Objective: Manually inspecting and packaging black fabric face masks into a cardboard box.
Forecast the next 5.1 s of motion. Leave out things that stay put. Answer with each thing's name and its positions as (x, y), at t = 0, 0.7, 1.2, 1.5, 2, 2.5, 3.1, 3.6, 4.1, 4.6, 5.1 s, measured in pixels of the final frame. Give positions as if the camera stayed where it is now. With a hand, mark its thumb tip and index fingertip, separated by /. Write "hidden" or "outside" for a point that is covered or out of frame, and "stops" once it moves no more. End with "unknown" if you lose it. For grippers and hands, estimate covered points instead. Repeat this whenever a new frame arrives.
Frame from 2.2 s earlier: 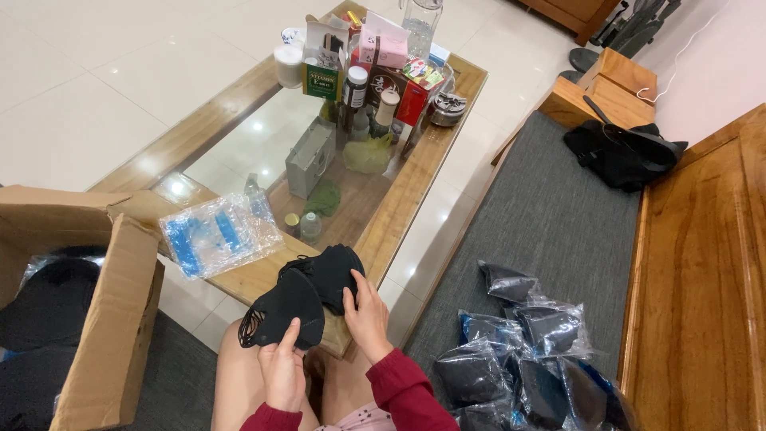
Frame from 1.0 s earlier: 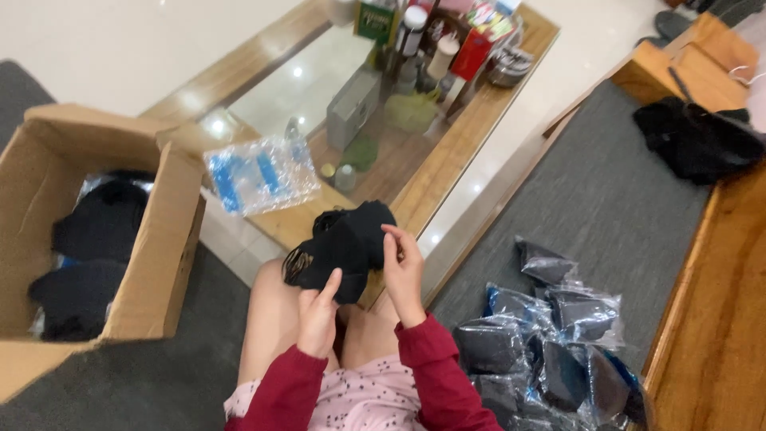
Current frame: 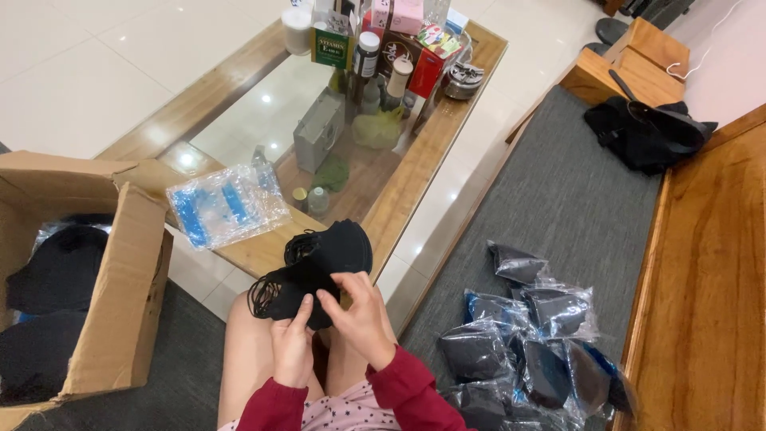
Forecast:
black face mask: (304, 286) (332, 255) (340, 254) (338, 251) stops
left hand: (305, 302)/(308, 290) (287, 303)/(289, 292) (291, 305)/(294, 295) (293, 304)/(298, 297) (302, 304)/(305, 293) (304, 304)/(308, 296) (297, 301)/(308, 300) (305, 305)/(311, 299) (315, 306)/(317, 296) (295, 301)/(300, 293) (288, 306)/(288, 294)
right hand: (322, 295)/(331, 279) (353, 276)/(355, 265) (359, 268)/(366, 255) (354, 265)/(370, 248) (343, 272)/(353, 252) (343, 273)/(353, 252) (345, 274)/(350, 255) (342, 265)/(342, 252) (326, 273)/(331, 262) (313, 304)/(314, 292) (329, 301)/(320, 289)

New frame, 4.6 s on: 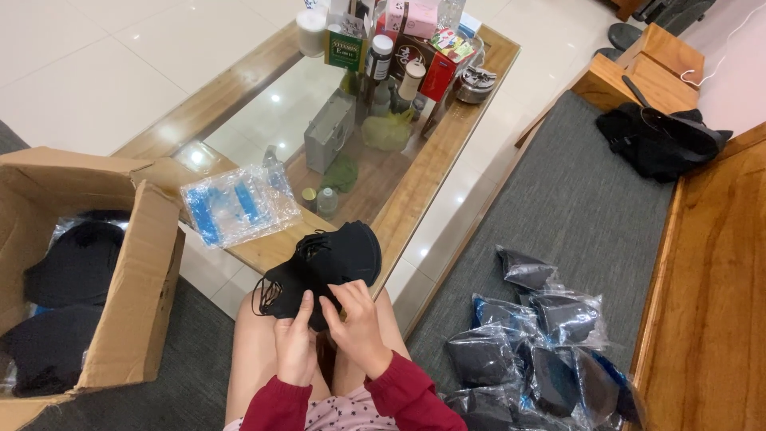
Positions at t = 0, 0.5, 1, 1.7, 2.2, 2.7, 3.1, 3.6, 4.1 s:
bunch of black face masks: (296, 295) (291, 289) (284, 293) (293, 289) (300, 290) (290, 280) (302, 279) (300, 276) (321, 286)
black face mask: (310, 280) (305, 285) (347, 253) (351, 247) stops
left hand: (305, 299)/(310, 292) (298, 304)/(298, 292) (290, 307)/(293, 299) (299, 302)/(302, 292) (306, 302)/(309, 291) (293, 294)/(298, 291) (304, 297)/(310, 285) (303, 293)/(307, 285) (342, 289)/(328, 299)
right hand: (323, 303)/(324, 290) (339, 299)/(330, 288) (364, 269)/(372, 258) (340, 273)/(348, 246) (338, 276)/(348, 247) (336, 280)/(346, 250) (337, 282)/(344, 250) (359, 274)/(357, 253) (358, 256)/(352, 234)

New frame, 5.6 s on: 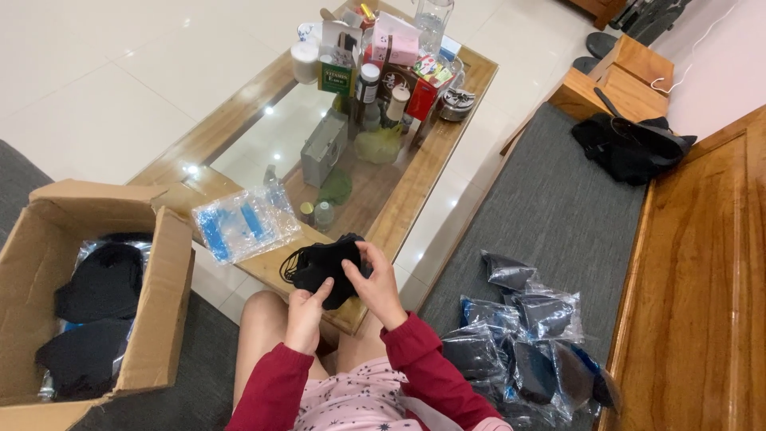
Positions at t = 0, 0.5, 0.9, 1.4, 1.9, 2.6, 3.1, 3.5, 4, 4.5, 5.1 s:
bunch of black face masks: (322, 273) (310, 272) (261, 273) (293, 277) (298, 275) (306, 269) (310, 271) (323, 276) (308, 284) (300, 291) (284, 281)
black face mask: hidden (324, 266) (348, 246) (351, 260) (350, 255) (353, 253) (353, 253) (353, 253) (353, 253) (353, 253) hidden
black face mask: hidden hidden hidden hidden hidden hidden hidden hidden (315, 258) (324, 259) (348, 262)
left hand: (325, 286)/(325, 288) (321, 285)/(321, 288) (273, 284)/(260, 277) (300, 287)/(291, 279) (306, 284)/(298, 277) (309, 281)/(313, 274) (314, 277)/(303, 269) (326, 285)/(320, 278) (318, 280)/(311, 274) (310, 285)/(297, 273) (293, 283)/(276, 275)
right hand: (342, 264)/(352, 246) (343, 278)/(342, 265) (361, 263)/(359, 263) (362, 273)/(369, 263) (358, 272)/(371, 251) (358, 272)/(364, 255) (362, 263)/(364, 253) (348, 242)/(344, 228) (331, 275)/(333, 271) (347, 268)/(342, 267) (362, 275)/(367, 268)

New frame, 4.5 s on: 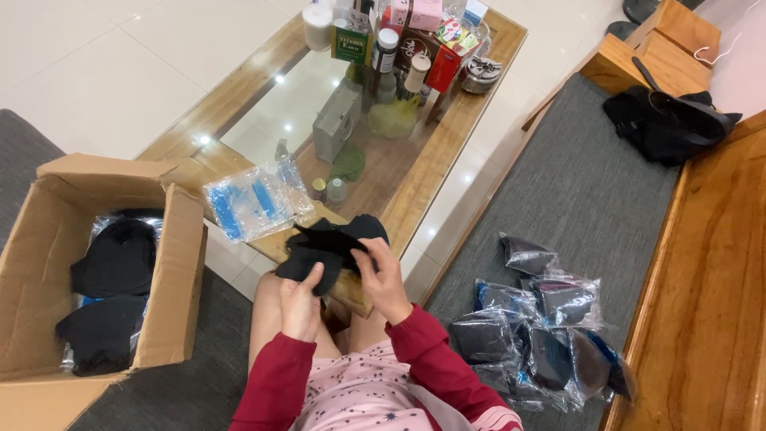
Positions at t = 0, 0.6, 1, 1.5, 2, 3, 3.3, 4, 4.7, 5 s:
bunch of black face masks: (308, 268) (291, 258) (305, 255) (313, 252) (315, 251) (328, 257) (329, 256) (313, 261) (288, 252) (300, 249)
black face mask: (329, 242) (357, 241) (359, 239) (360, 234) (360, 234) (360, 234) (360, 234) (360, 234) hidden hidden
black face mask: hidden hidden hidden hidden hidden hidden (334, 245) (317, 240) (355, 240) (358, 240)
left hand: (318, 263)/(305, 250) (300, 261)/(283, 252) (314, 261)/(298, 251) (318, 263)/(314, 250) (318, 262)/(317, 253) (333, 266)/(335, 258) (335, 266)/(337, 259) (319, 264)/(323, 256) (295, 260)/(285, 250) (302, 266)/(304, 254)
right hand: (355, 249)/(351, 248) (372, 253)/(377, 246) (373, 255)/(384, 236) (371, 253)/(377, 236) (372, 253)/(378, 237) (352, 228)/(351, 209) (349, 232)/(348, 220) (344, 253)/(340, 243) (374, 252)/(380, 242) (369, 256)/(384, 234)

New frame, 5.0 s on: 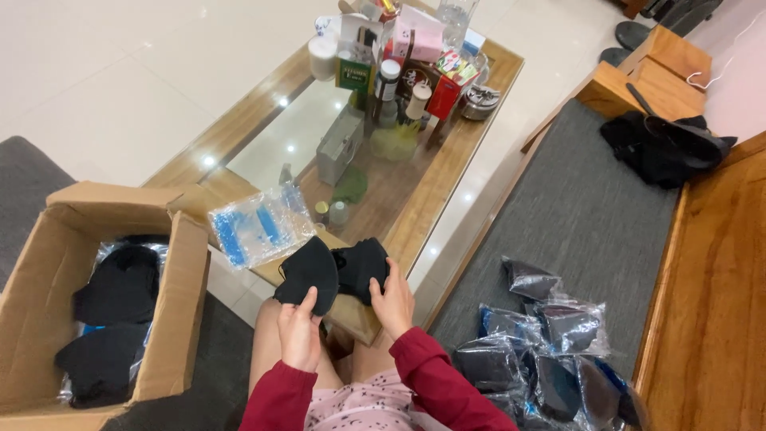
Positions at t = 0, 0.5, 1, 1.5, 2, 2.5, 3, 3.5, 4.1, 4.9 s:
bunch of black face masks: (308, 275) (315, 274) (324, 276) (325, 277) (326, 278) (331, 280) (339, 288) (323, 291) (291, 288) (310, 301)
black face mask: hidden hidden hidden hidden hidden hidden (344, 279) (327, 276) (359, 268) (362, 265)
left hand: (309, 292)/(311, 280) (319, 292)/(321, 281) (328, 296)/(328, 287) (330, 297)/(330, 290) (328, 297)/(325, 298) (334, 297)/(334, 289) (343, 304)/(341, 298) (329, 296)/(332, 290) (297, 294)/(286, 286) (312, 314)/(315, 301)
right hand: (375, 281)/(390, 259) (374, 281)/(378, 262) (374, 281)/(377, 262) (373, 281)/(376, 262) (375, 282)/(377, 263) (376, 259)/(372, 248) (353, 270)/(352, 261) (351, 292)/(352, 282) (375, 278)/(382, 261) (377, 277)/(385, 255)

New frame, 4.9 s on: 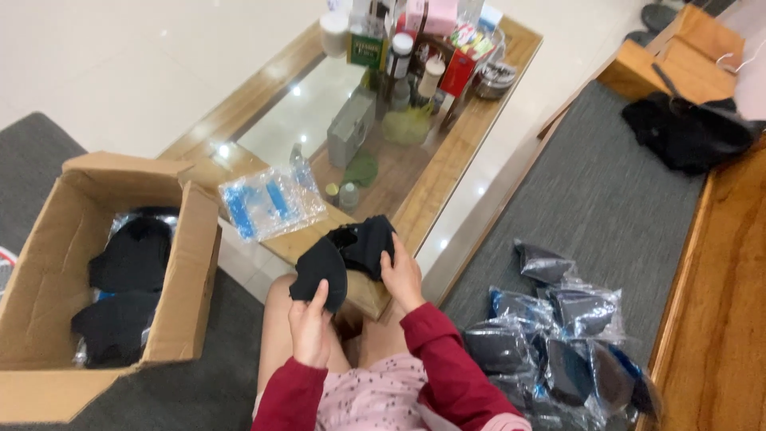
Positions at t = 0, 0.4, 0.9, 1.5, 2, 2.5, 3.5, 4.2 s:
bunch of black face masks: (320, 274) (332, 273) (339, 276) (347, 270) (344, 272) (324, 297) hidden hidden
stack of black face masks: (361, 245) (361, 245) (361, 245) (361, 245) (361, 245) (361, 245) (358, 254) (358, 266)
left hand: (321, 287)/(324, 275) (332, 286)/(335, 275) (338, 293)/(339, 281) (346, 290)/(344, 278) (344, 294)/(344, 287) (340, 309)/(335, 314) (336, 309)/(329, 290) (352, 276)/(321, 226)
right hand: (385, 256)/(394, 235) (386, 250)/(383, 236) (387, 253)/(387, 238) (387, 258)/(387, 244) (388, 250)/(389, 235) (359, 306)/(351, 292) (374, 258)/(394, 233) (365, 281)/(380, 241)

